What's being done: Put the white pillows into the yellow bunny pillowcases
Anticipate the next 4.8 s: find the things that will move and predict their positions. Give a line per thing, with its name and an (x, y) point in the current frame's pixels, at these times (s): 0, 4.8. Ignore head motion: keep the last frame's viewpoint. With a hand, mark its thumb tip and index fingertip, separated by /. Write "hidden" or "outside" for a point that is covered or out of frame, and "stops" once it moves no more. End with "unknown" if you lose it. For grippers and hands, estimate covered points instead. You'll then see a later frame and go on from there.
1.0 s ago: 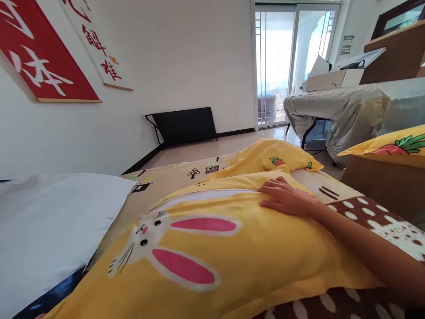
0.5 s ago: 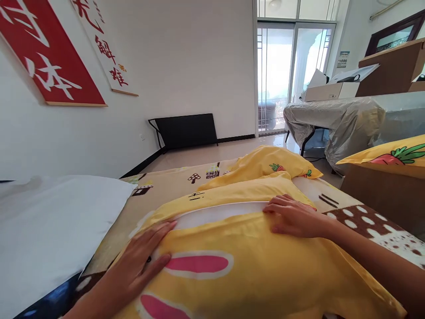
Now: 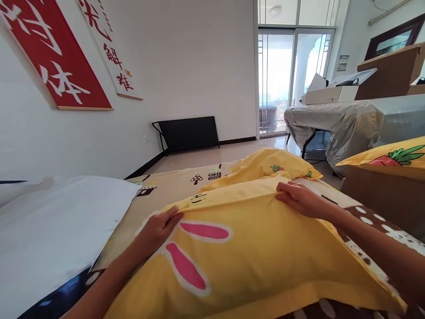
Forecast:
yellow bunny pillowcase: (236, 244) (248, 205)
right hand: (277, 200)/(282, 203) (288, 181)/(278, 174)

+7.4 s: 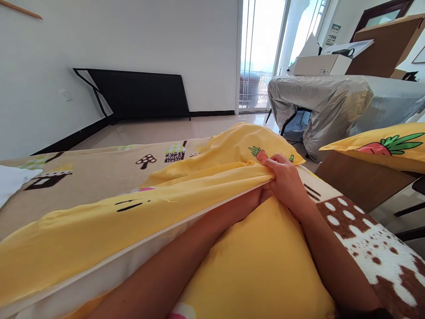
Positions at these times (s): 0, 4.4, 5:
yellow bunny pillowcase: (209, 217) (194, 213) hidden
white pillow insert: (120, 269) (134, 272) hidden
left hand: (273, 188)/(278, 177) (272, 216)/(275, 215) unknown
right hand: (273, 180)/(260, 173) (266, 164)/(266, 169) unknown

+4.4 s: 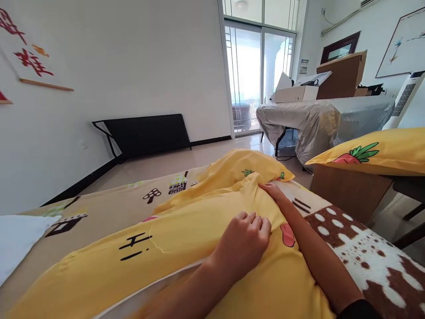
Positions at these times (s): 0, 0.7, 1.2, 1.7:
yellow bunny pillowcase: (196, 237) outside outside (142, 265)
white pillow insert: (149, 293) outside outside outside
left hand: (257, 231)/(261, 230) (146, 222)/(159, 223) unknown
right hand: (256, 186)/(257, 190) (343, 145)/(321, 154) (317, 121)/(297, 130) (248, 199)/(246, 201)

